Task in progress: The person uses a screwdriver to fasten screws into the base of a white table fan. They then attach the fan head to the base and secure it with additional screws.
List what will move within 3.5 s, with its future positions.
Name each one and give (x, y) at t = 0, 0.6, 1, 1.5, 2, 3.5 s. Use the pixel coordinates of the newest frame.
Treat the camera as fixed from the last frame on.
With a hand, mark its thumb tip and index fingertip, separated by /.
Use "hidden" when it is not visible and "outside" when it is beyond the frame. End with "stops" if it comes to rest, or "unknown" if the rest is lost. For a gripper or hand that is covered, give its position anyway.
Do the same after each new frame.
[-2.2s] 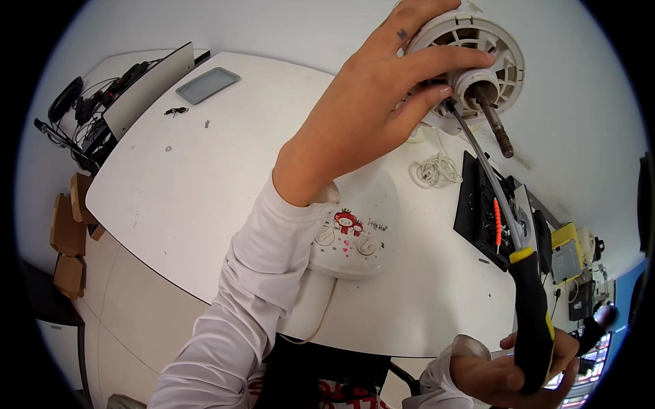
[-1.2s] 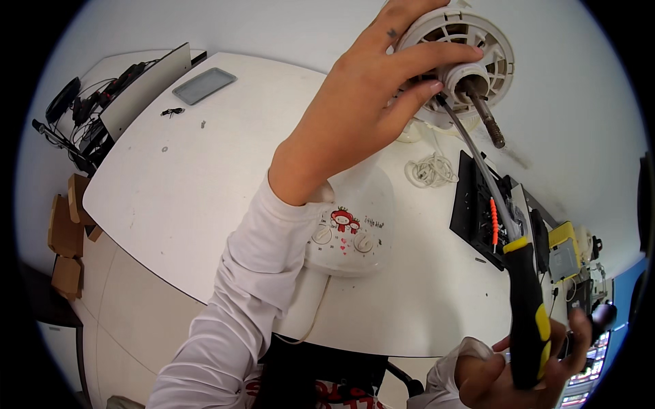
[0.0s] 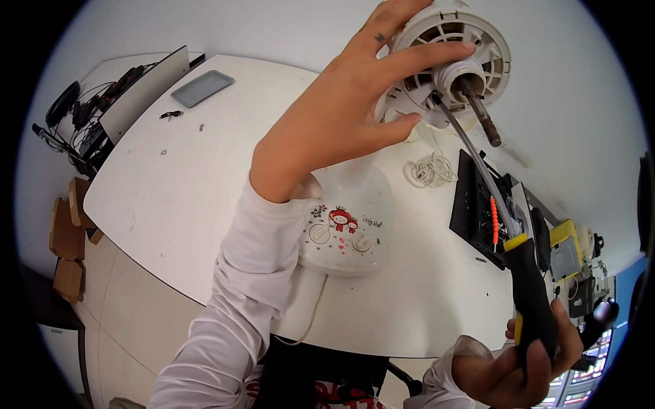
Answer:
right hand: (514, 344)/(559, 338) (526, 346)/(569, 332) (509, 335)/(556, 324) (507, 348)/(537, 339) (501, 354)/(552, 340) (496, 344)/(533, 342)

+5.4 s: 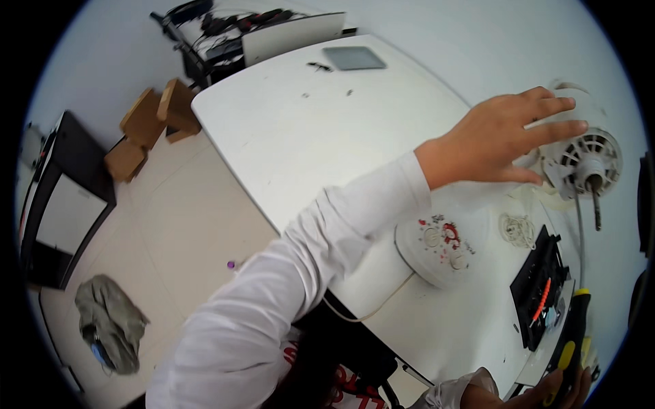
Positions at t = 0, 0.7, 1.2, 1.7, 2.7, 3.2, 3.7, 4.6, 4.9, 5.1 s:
black and yellow screwdriver: (582, 289) (584, 291) hidden hidden (570, 312) (572, 310) (575, 298) (577, 331) (581, 319) (584, 312)
small metal screw: (351, 91) hidden hidden (476, 37) (612, 174) (610, 172) (595, 136) (579, 204) (580, 185) (583, 182)
left hand: (535, 178)/(579, 129) (349, 97)/(343, 89) (353, 96)/(350, 93) (440, 33)/(439, 28) (586, 162)/(585, 151) (582, 159)/(585, 157) (565, 120)/(576, 125) (576, 212)/(595, 199) (565, 234)/(593, 218) (565, 233)/(594, 218)

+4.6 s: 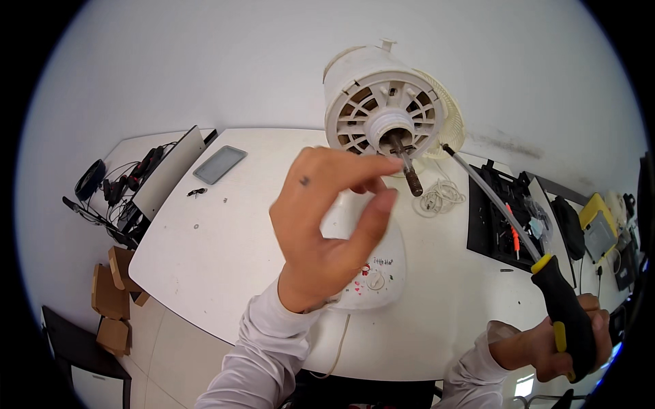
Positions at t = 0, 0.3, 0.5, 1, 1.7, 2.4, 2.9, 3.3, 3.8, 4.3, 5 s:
black and yellow screwdriver: (536, 256) (526, 248) (521, 243) (505, 248) (524, 234) (502, 245) (507, 245) (508, 242) (518, 238) (513, 235) (522, 231)
small metal screw: (443, 145) (424, 132) (421, 129) (417, 128) hidden hidden hidden hidden hidden hidden hidden
left hand: (386, 193)/(389, 165) (405, 214)/(420, 174) (405, 212)/(421, 173) (397, 197)/(422, 176) (395, 191)/(422, 174) (401, 193)/(417, 173) (398, 192)/(423, 176) (409, 195)/(426, 177) (399, 194)/(426, 176) (408, 196)/(426, 174) (416, 200)/(434, 176)
right hand: (572, 357)/(602, 306) (564, 360)/(597, 304) (560, 355)/(594, 298) (515, 378)/(587, 333) (556, 347)/(592, 292) (515, 344)/(542, 329) (537, 348)/(556, 310) (526, 351)/(567, 319) (535, 338)/(560, 315) (545, 346)/(560, 306) (561, 332)/(587, 287)

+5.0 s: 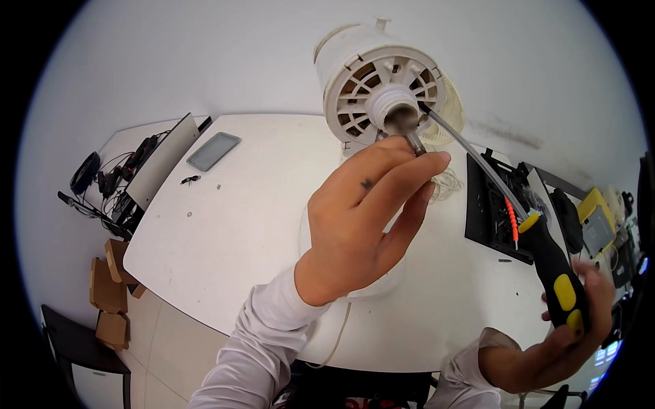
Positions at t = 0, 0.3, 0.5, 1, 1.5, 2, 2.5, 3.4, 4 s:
black and yellow screwdriver: (526, 218) (514, 225) (523, 221) (527, 221) (517, 228) (523, 216) (521, 220) (521, 220) (511, 226)
left hand: (416, 183)/(436, 157) (414, 190)/(437, 157) (413, 191)/(437, 157) (414, 201)/(441, 160) (406, 202)/(438, 160) (416, 202)/(439, 159) (410, 203)/(439, 159) (417, 205)/(441, 160) (411, 206)/(440, 158)
right hand: (565, 325)/(592, 279) (530, 339)/(554, 323) (551, 357)/(597, 299) (571, 333)/(609, 283) (558, 341)/(587, 312) (569, 326)/(599, 279) (560, 333)/(594, 278) (556, 326)/(577, 284) (510, 345)/(546, 329)

